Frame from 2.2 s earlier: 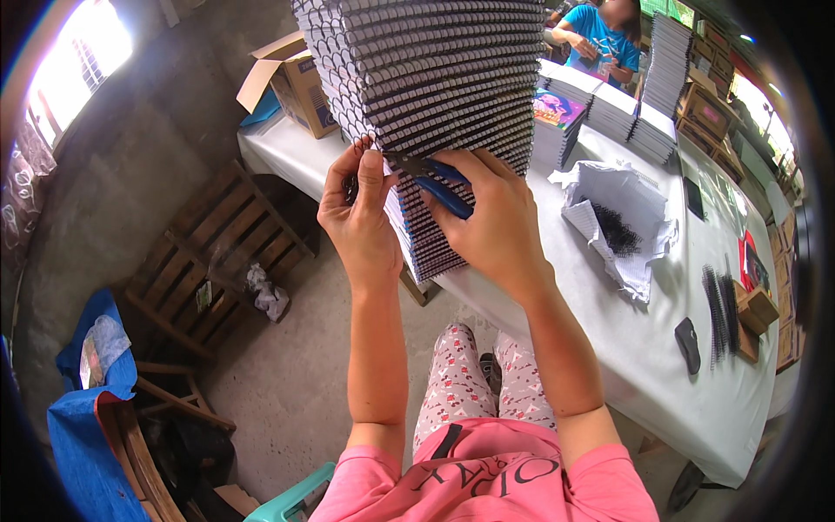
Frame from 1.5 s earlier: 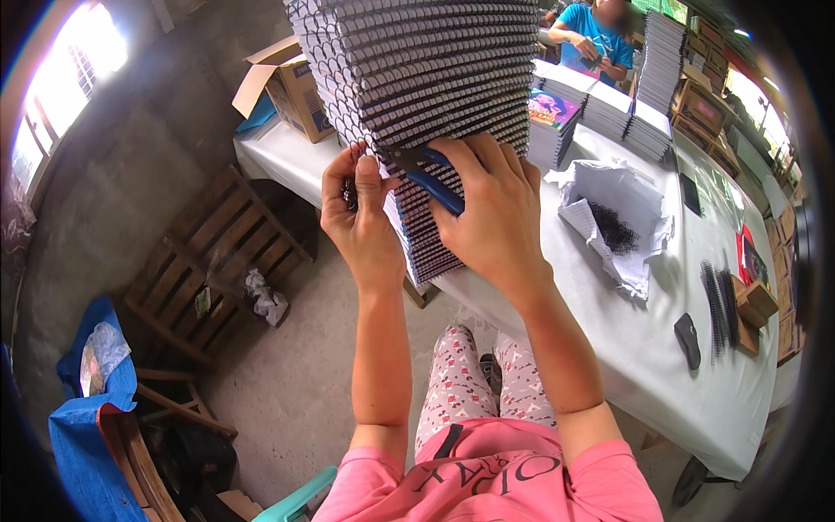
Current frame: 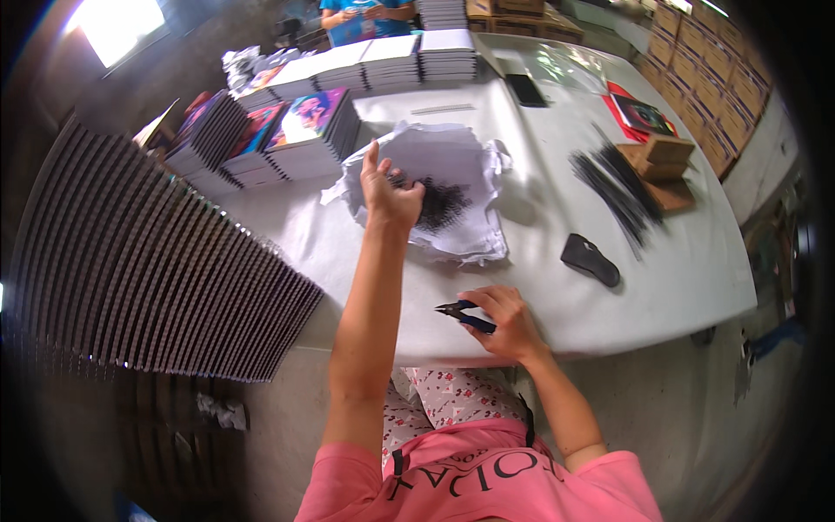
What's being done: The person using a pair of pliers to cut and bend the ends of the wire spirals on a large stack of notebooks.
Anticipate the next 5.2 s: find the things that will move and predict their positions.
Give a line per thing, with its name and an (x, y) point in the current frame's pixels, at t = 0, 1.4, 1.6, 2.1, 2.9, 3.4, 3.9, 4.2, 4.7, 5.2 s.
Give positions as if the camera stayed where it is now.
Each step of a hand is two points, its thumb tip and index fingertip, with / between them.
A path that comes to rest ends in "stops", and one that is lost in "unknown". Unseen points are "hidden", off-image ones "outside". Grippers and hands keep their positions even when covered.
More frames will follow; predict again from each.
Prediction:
blue-handled cutting pliers: (465, 313) (167, 326) (165, 330) (156, 324) (143, 320) (146, 324) (135, 321) (139, 319) (137, 307) (126, 309)
handful of black wire clippings: hidden hidden hidden hidden (147, 365) hidden hidden hidden (130, 360) (101, 355)
left hand: (372, 145)/(389, 155) (112, 350)/(114, 334) (114, 349)/(115, 333) (114, 351)/(113, 334) (122, 373)/(120, 351) (89, 339)/(116, 338) (87, 350)/(115, 339) (93, 351)/(113, 338) (111, 352)/(115, 353) (77, 340)/(97, 326)
right hand: (468, 326)/(464, 296) (189, 338)/(160, 310) (185, 346)/(161, 318) (180, 334)/(150, 308) (167, 332)/(138, 304) (161, 339)/(140, 309) (158, 331)/(129, 304) (161, 329)/(133, 301) (156, 321)/(128, 291) (149, 321)/(118, 291)

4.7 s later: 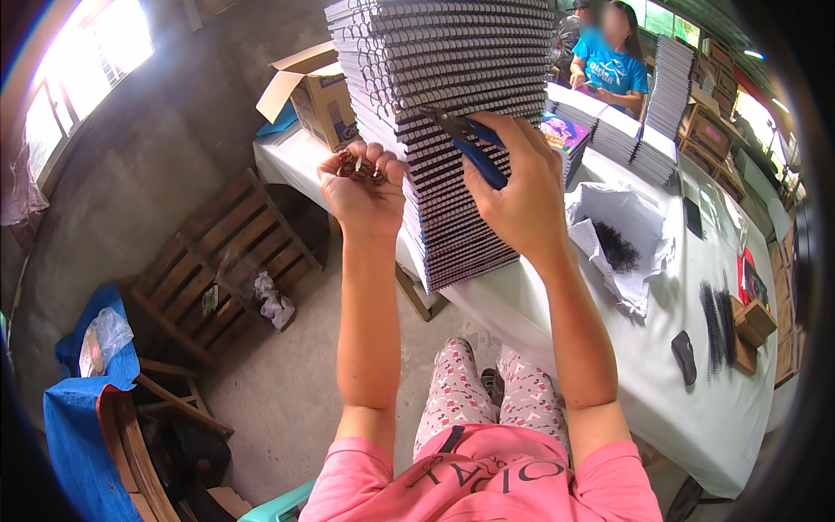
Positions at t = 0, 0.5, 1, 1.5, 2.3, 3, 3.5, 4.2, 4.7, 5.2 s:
blue-handled cutting pliers: (468, 138) (451, 131) (458, 125) (445, 116) (463, 117) (436, 110) (446, 95) (598, 150) (731, 288) (599, 205)
handful of black wire clippings: (361, 170) (363, 136) hidden hidden (349, 137) (356, 116) (352, 103) (458, 207) hidden hidden
left hand: (341, 149)/(358, 151) (364, 101)/(380, 115) (375, 98)/(369, 101) (375, 101)/(374, 103) (329, 112)/(352, 109) (376, 72)/(380, 85) (368, 75)/(369, 72) (445, 174)/(469, 166) (594, 172)/(594, 191) (371, 79)/(320, 71)
right hand: (472, 161)/(478, 123) (461, 156)/(466, 114) (476, 154)/(477, 110) (460, 147)/(470, 102) (472, 145)/(476, 103) (456, 139)/(462, 100) (459, 126)/(470, 81) (574, 156)/(590, 122) (713, 285)/(722, 267) (592, 220)/(595, 181)

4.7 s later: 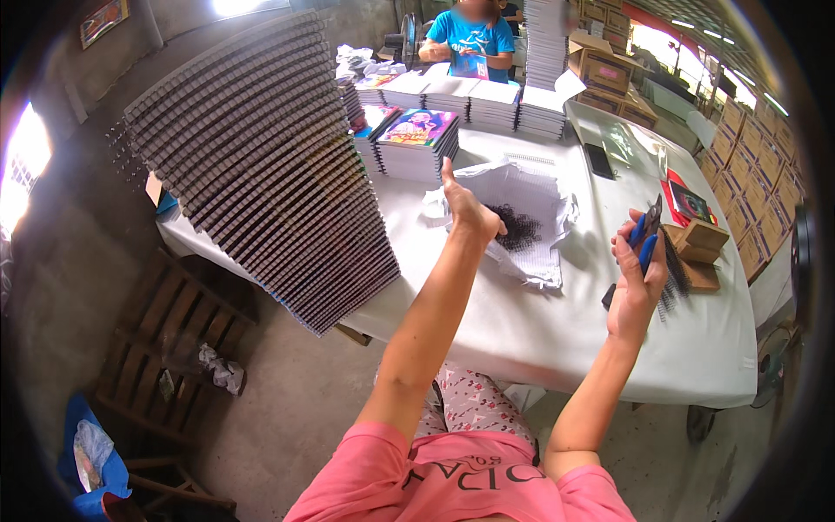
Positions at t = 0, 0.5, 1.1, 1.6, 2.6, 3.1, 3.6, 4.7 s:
blue-handled cutting pliers: (645, 235) (422, 213) (225, 155) (233, 144) (219, 119) (203, 129) (219, 104) (219, 93)
handful of black wire clippings: hidden hidden hidden (147, 214) (164, 208) hidden hidden hidden
left hand: (450, 162)/(465, 177) (140, 204)/(120, 200) (150, 160)/(122, 164) (154, 162)/(151, 155) (134, 201)/(140, 195) (128, 119)/(157, 133) (130, 119)/(155, 136) (137, 117)/(152, 136)
right hand: (617, 240)/(626, 214) (420, 232)/(409, 189) (244, 178)/(232, 133) (246, 165)/(233, 117) (228, 146)/(224, 94) (226, 142)/(211, 98) (240, 118)/(228, 71) (222, 119)/(222, 61)

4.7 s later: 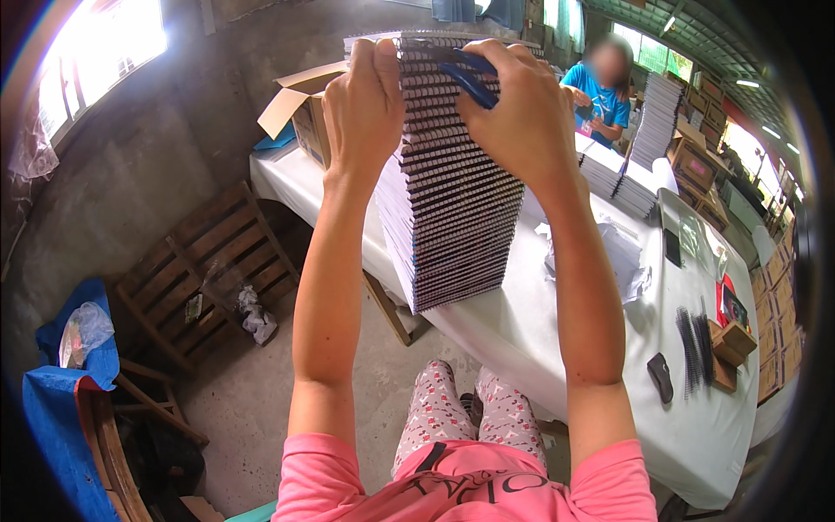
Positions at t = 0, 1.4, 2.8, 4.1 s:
blue-handled cutting pliers: (465, 72) (445, 73) (622, 368) (426, 339)
left hand: (387, 45)/(379, 69) (360, 25)/(358, 43) (584, 346)/(591, 308) (400, 307)/(410, 317)
right hand: (462, 94)/(473, 49) (455, 92)/(460, 46) (608, 377)/(629, 357) (422, 350)/(428, 323)

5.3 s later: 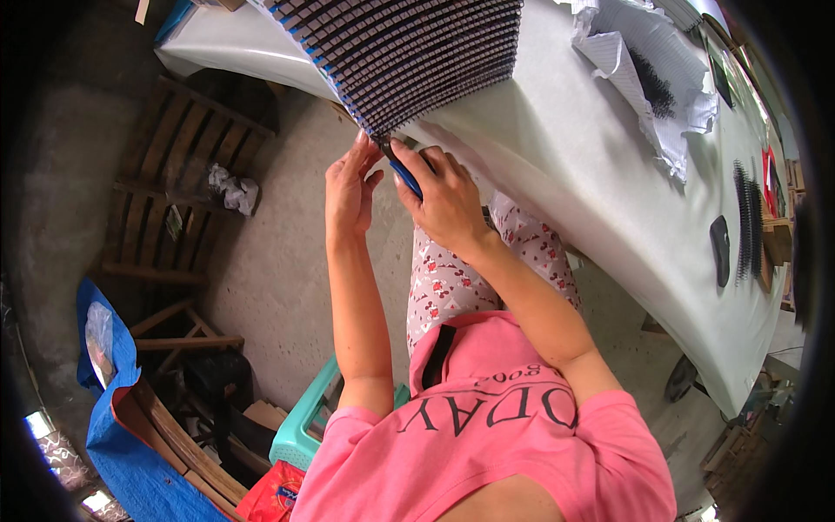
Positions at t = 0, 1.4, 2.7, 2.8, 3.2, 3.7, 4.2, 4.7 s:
blue-handled cutting pliers: (403, 167) (410, 163) (401, 151) (394, 151) (400, 163) (397, 169) (384, 142) (399, 148)
left hand: (356, 135)/(376, 137) (347, 132)/(374, 144) (335, 120)/(364, 148) (342, 118)/(366, 147) (335, 118)/(361, 144) (336, 108)/(362, 137) (319, 93)/(322, 89) (318, 92)/(329, 81)
right hand: (399, 181)/(396, 145) (407, 174)/(408, 132) (398, 165)/(399, 120) (393, 160)/(393, 119) (385, 171)/(394, 127) (382, 162)/(375, 138) (384, 156)/(387, 114) (385, 157)/(403, 113)

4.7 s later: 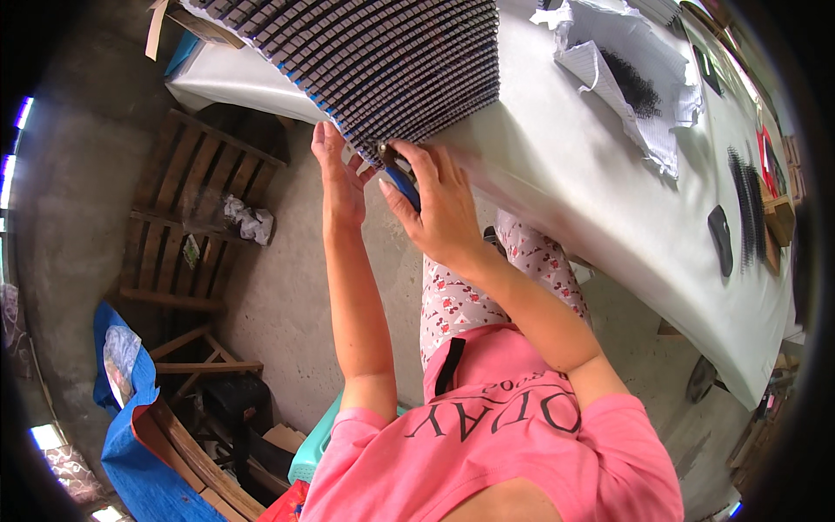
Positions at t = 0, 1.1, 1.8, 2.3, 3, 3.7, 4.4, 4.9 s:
blue-handled cutting pliers: (398, 175) (385, 160) (383, 156) (382, 148) (375, 145) (372, 138) (386, 139) (375, 160)
left hand: (323, 127)/(333, 115) (317, 127)/(347, 111) (315, 127)/(353, 112) (308, 119)/(352, 99) (301, 112)/(348, 94) (299, 105)/(330, 90) (292, 104)/(324, 85) (300, 103)/(314, 86)
right hand: (386, 184)/(399, 143) (381, 171)/(384, 131) (379, 168)/(383, 128) (379, 163)/(384, 118) (371, 160)/(375, 114) (366, 153)/(371, 103) (376, 148)/(381, 98) (363, 143)/(352, 132)

